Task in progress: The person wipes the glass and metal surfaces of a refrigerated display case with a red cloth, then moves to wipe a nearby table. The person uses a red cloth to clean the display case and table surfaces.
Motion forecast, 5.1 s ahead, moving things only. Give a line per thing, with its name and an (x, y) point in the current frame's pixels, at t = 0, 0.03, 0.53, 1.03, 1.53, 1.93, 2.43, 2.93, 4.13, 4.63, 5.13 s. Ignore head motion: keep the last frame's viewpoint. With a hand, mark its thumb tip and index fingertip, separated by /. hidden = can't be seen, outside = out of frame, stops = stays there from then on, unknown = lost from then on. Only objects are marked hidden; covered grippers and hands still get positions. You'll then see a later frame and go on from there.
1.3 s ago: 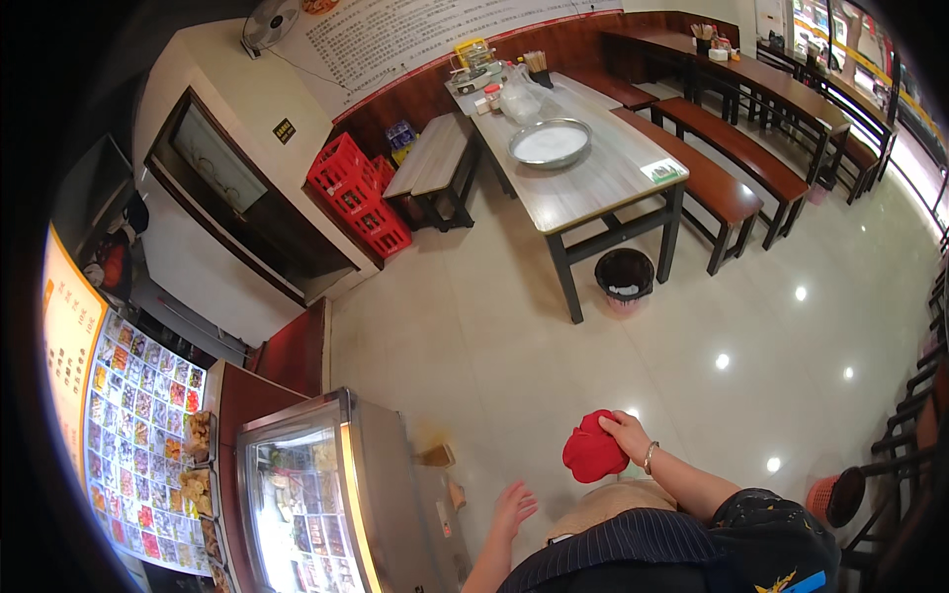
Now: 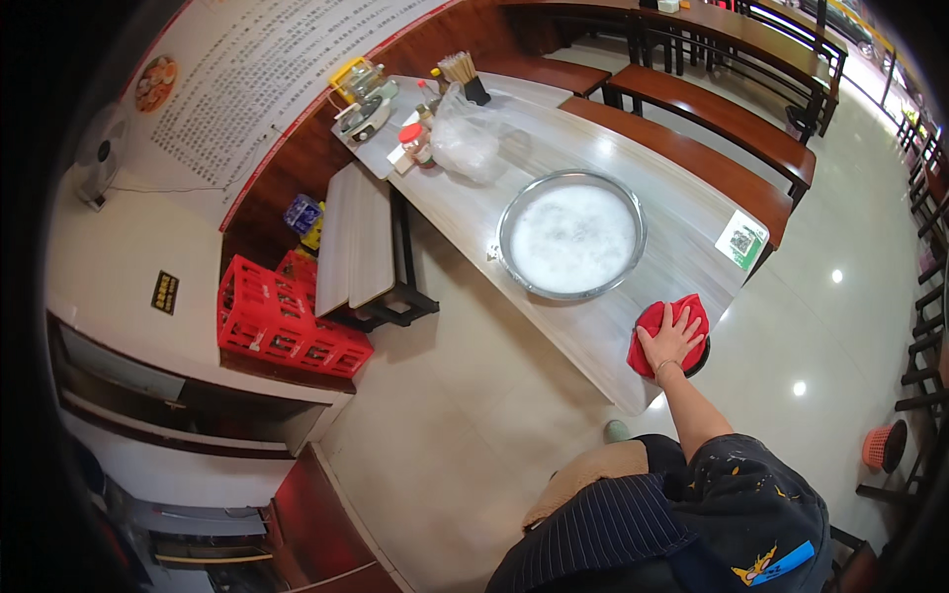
red cloth: (667, 335) (666, 336) (671, 335) (667, 342) (665, 345) (666, 343) (668, 346) (669, 343) (619, 267) (544, 272) (615, 350)
round metal basin of soapy water: (571, 236) (571, 236) (571, 236) (571, 236) (575, 240) (574, 246) (574, 249) (544, 254) (438, 248) (447, 255) (465, 241)
left hand: (523, 542)/(522, 540) (520, 540)/(519, 538) (423, 398)/(425, 397) (504, 273)/(511, 278) (514, 245)/(521, 258) (518, 260)/(523, 262) (514, 269)/(522, 264) (480, 285)/(488, 277) (396, 301)/(394, 296) (399, 309)/(401, 296) (413, 283)/(419, 276)
right hand: (641, 332)/(670, 306) (642, 331)/(670, 305) (655, 329)/(677, 310) (644, 335)/(666, 324) (645, 341)/(662, 330) (649, 341)/(664, 331) (653, 342)/(668, 334) (658, 339)/(673, 332) (600, 279)/(602, 269) (525, 276)/(525, 272) (598, 352)/(603, 342)

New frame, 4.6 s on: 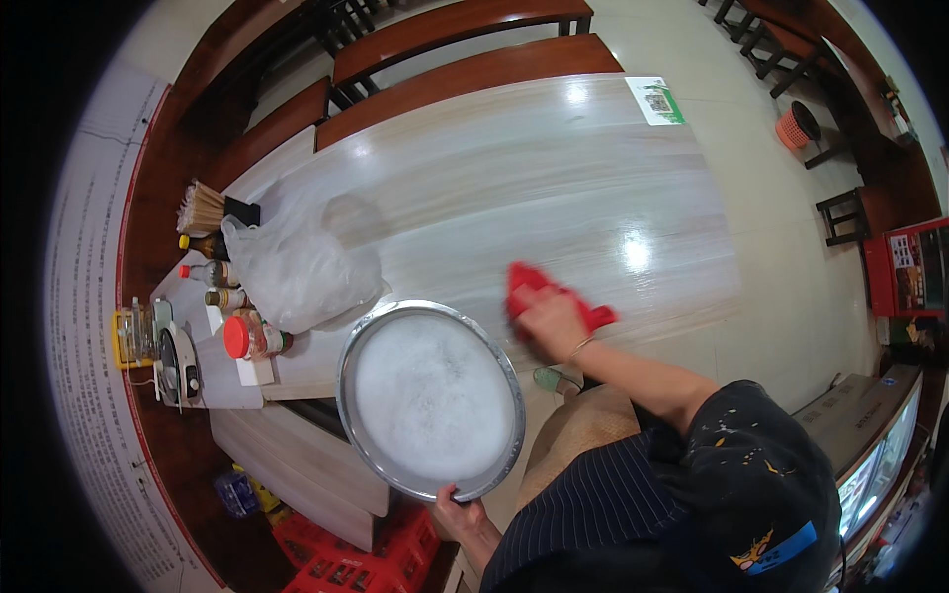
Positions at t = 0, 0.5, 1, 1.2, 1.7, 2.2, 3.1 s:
red cloth: (549, 304) (677, 288) (669, 209) (627, 142) (543, 234) (548, 250) (529, 233)
round metal basin of soapy water: (430, 400) (435, 370) (503, 321) (516, 305) (527, 272) (533, 258) (533, 258)
left hand: (463, 490)/(445, 480) (451, 463)/(440, 449) (484, 403)/(498, 396) (498, 394)/(490, 382) (457, 330)/(454, 322) (535, 275)/(510, 226) (511, 168)/(524, 166)
right hand: (538, 328)/(533, 324) (665, 305)/(664, 294) (659, 200)/(661, 186) (632, 137)/(634, 122) (527, 228)/(522, 209) (549, 259)/(549, 212) (554, 254)/(544, 224)

